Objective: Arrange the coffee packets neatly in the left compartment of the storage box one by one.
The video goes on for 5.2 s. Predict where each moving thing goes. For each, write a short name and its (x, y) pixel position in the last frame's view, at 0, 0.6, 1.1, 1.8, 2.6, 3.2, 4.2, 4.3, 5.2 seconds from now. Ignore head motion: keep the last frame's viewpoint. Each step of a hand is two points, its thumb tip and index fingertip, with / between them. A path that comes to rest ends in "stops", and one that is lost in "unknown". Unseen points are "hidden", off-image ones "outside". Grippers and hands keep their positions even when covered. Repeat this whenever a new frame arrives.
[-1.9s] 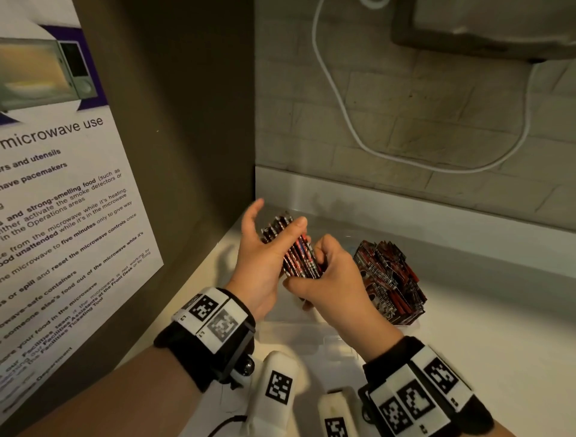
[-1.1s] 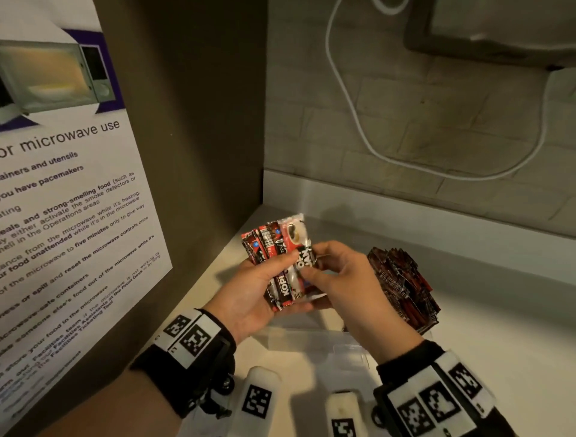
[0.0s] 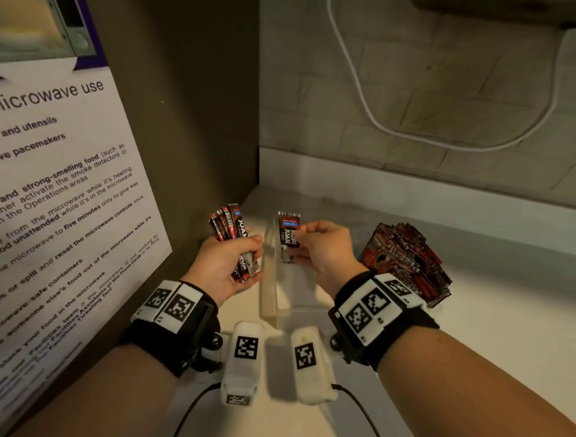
bunch of red coffee packets: (234, 239) (243, 244) (240, 242) (243, 240) (239, 240) (244, 239) (240, 238) (233, 239) (254, 235)
Kopi Juan coffee packet: (289, 237) (286, 242) (287, 248) (296, 287) (306, 275) (289, 243) (283, 243) (283, 243) hidden
Kopi Juan coffee packet: hidden hidden hidden hidden hidden hidden (277, 223) (291, 230) (283, 241)
left hand: (265, 241)/(258, 234) (274, 251)/(268, 239) (271, 238)/(264, 234) (263, 236)/(262, 233) (257, 237)/(257, 234) (262, 237)/(266, 232) (267, 233)/(266, 228) (263, 231)/(259, 226) (281, 237)/(285, 225)
right hand: (295, 234)/(298, 233) (290, 239)/(304, 242) (284, 233)/(308, 237) (296, 283)/(307, 271) (307, 278)/(306, 274) (287, 252)/(299, 250) (297, 242)/(302, 242) (307, 243)/(312, 242) (290, 249)/(295, 251)

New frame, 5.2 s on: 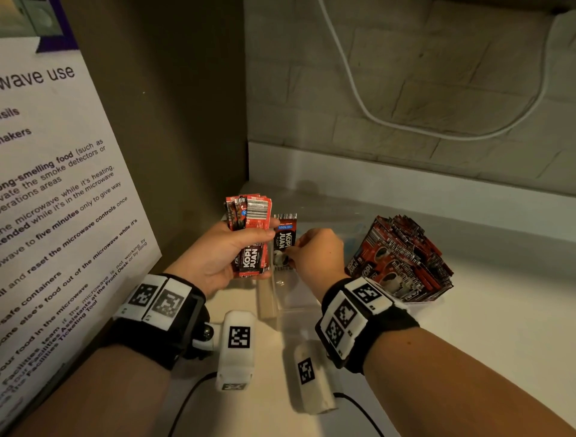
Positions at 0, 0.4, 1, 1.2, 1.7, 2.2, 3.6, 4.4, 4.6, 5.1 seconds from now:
bunch of red coffee packets: (249, 234) (249, 237) (232, 238) (249, 236) (237, 232) (245, 223) (252, 243) (240, 243) (244, 239) (234, 243)
Kopi Juan coffee packet: hidden hidden hidden hidden (266, 211) (283, 223) (286, 244) stops
left hand: (278, 235)/(281, 222) (277, 237)/(280, 224) (262, 226)/(260, 226) (278, 225)/(278, 219) (246, 200)/(264, 214) (283, 221)/(285, 208) (285, 240)/(285, 228) (256, 223)/(254, 230) (269, 227)/(265, 222) (266, 233)/(260, 227)
right hand: (286, 247)/(292, 248) (286, 253)/(297, 253) (290, 230)/(306, 232) (261, 239)/(272, 224) (283, 214)/(280, 208) (284, 227)/(288, 220) (280, 254)/(291, 257) (306, 224)/(314, 235) (285, 222)/(292, 223) (303, 258)/(311, 253)

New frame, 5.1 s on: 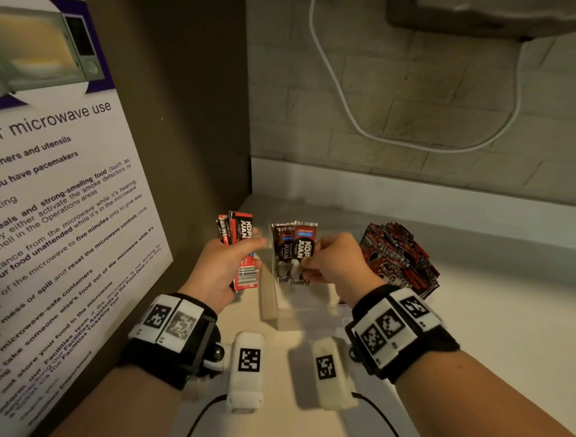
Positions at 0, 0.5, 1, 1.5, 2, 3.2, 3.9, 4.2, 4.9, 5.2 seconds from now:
bunch of red coffee packets: (239, 249) (263, 254) (267, 259) (262, 260) (248, 256) (249, 244) (251, 251) (251, 252) (253, 252) (258, 244)
Kopi Juan coffee packet: (304, 252) (288, 250) (289, 246) (288, 248) (286, 256) stops
Kopi Juan coffee packet: hidden hidden hidden (310, 306) (310, 306) (315, 298) hidden hidden (370, 292) hidden
left hand: (267, 239)/(262, 234) (291, 251)/(289, 245) (294, 253)/(293, 245) (289, 254)/(286, 245) (275, 248)/(272, 239) (276, 232)/(276, 227) (279, 238)/(278, 231) (278, 240)/(278, 234) (266, 229)/(272, 236) (280, 229)/(280, 225)
right hand: (302, 262)/(309, 258) (288, 265)/(299, 268) (289, 258)/(291, 266) (286, 265)/(293, 268) (299, 273)/(314, 263) (311, 283)/(301, 284) (356, 289)/(359, 292) (359, 287)/(360, 289) (313, 260)/(317, 265) (248, 278)/(277, 236)

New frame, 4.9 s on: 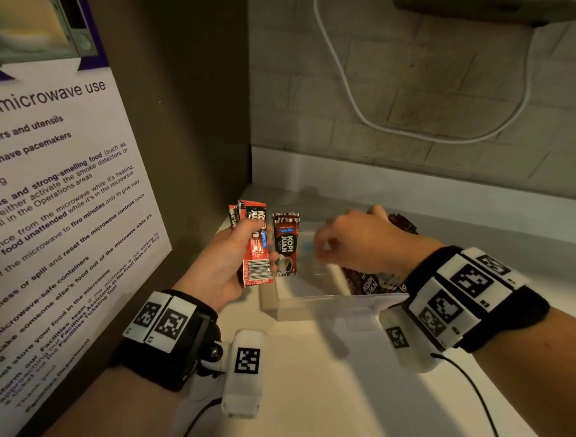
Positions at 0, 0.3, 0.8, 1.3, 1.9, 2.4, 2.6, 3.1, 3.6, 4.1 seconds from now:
bunch of red coffee packets: (253, 241) (259, 233) (254, 229) (249, 226) (243, 242) (260, 233) (264, 233) (263, 233) (252, 235) (242, 242)
Kopi Juan coffee packet: hidden hidden hidden (283, 234) (300, 254) (288, 243) stops
left hand: (267, 219)/(273, 225) (281, 218)/(281, 215) (271, 201)/(275, 214) (274, 217)/(276, 213) (265, 232)/(266, 233) (280, 225)/(284, 224) (283, 225)/(289, 222) (282, 226)/(290, 222) (275, 228)/(274, 222) (271, 224)/(267, 223)
right hand: (314, 250)/(318, 255) (248, 267)/(278, 226) (252, 268)/(254, 237) (271, 249)/(268, 238) (286, 269)/(296, 256) (285, 258)/(299, 256) (289, 251)/(295, 259) (287, 252)/(296, 258) (293, 217)/(302, 229) (311, 214)/(309, 202)

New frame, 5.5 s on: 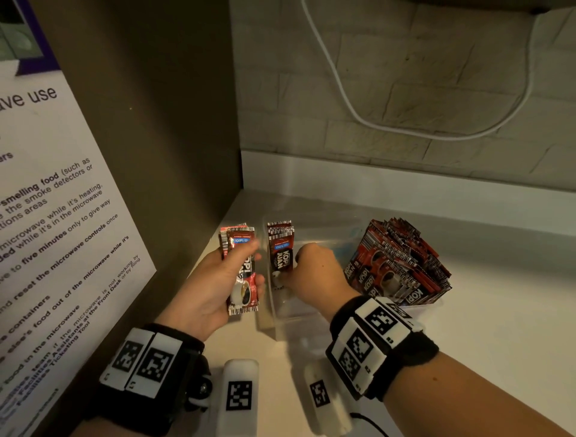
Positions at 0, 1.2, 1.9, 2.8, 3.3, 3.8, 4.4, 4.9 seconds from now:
bunch of red coffee packets: (239, 268) (245, 272) (258, 277) (249, 274) (240, 267) (242, 247) (231, 240) (247, 275)
Kopi Juan coffee packet: hidden hidden hidden hidden hidden (268, 243) (277, 248) (295, 275)
left hand: (263, 238)/(265, 245) (277, 250)/(272, 249) (292, 263)/(288, 258) (280, 252)/(276, 248) (259, 238)/(261, 242) (264, 215)/(273, 218) (272, 225)/(268, 221) (279, 263)/(274, 257)
right hand: (279, 274)/(296, 272) (284, 272)/(293, 270) (280, 275)/(282, 273) (277, 270)/(281, 268) (279, 260)/(301, 264) (258, 254)/(258, 242) (275, 252)/(279, 225) (296, 284)/(304, 277)

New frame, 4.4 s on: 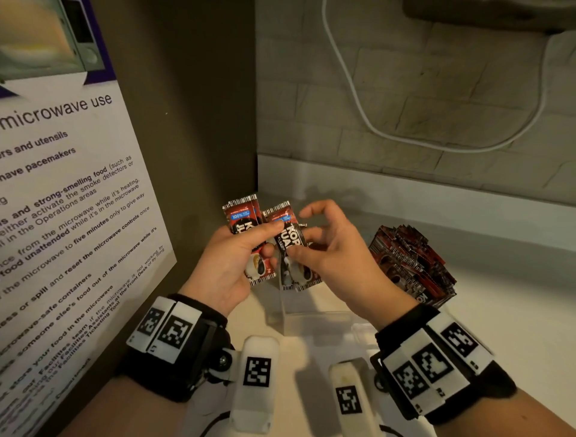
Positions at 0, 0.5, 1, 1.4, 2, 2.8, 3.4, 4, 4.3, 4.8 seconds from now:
bunch of red coffee packets: (248, 236) (260, 270) (277, 277) (275, 276) (252, 256) (253, 257) (276, 262) (281, 256) (268, 255) (312, 248)
Kopi Juan coffee packet: (291, 244) (305, 273) (299, 257) (298, 256) (291, 266) (291, 266) hidden hidden hidden hidden
Kopi Juan coffee packet: hidden hidden hidden hidden hidden (308, 249) (295, 262) (297, 258) (292, 267) (291, 273)
left hand: (286, 224)/(282, 221) (290, 261)/(286, 255) (314, 278)/(308, 263) (311, 273)/(303, 260) (260, 238)/(271, 235) (259, 226)/(265, 237) (278, 232)/(297, 234) (284, 229)/(296, 228) (268, 233)/(286, 234) (293, 241)/(282, 217)
right hand: (287, 250)/(293, 224) (305, 283)/(313, 276) (299, 268)/(295, 268) (293, 270)/(292, 274) (300, 237)/(321, 225) (305, 261)/(312, 251) (286, 273)/(301, 266) (288, 274)/(296, 265) (283, 283)/(304, 258) (303, 262)/(306, 255)

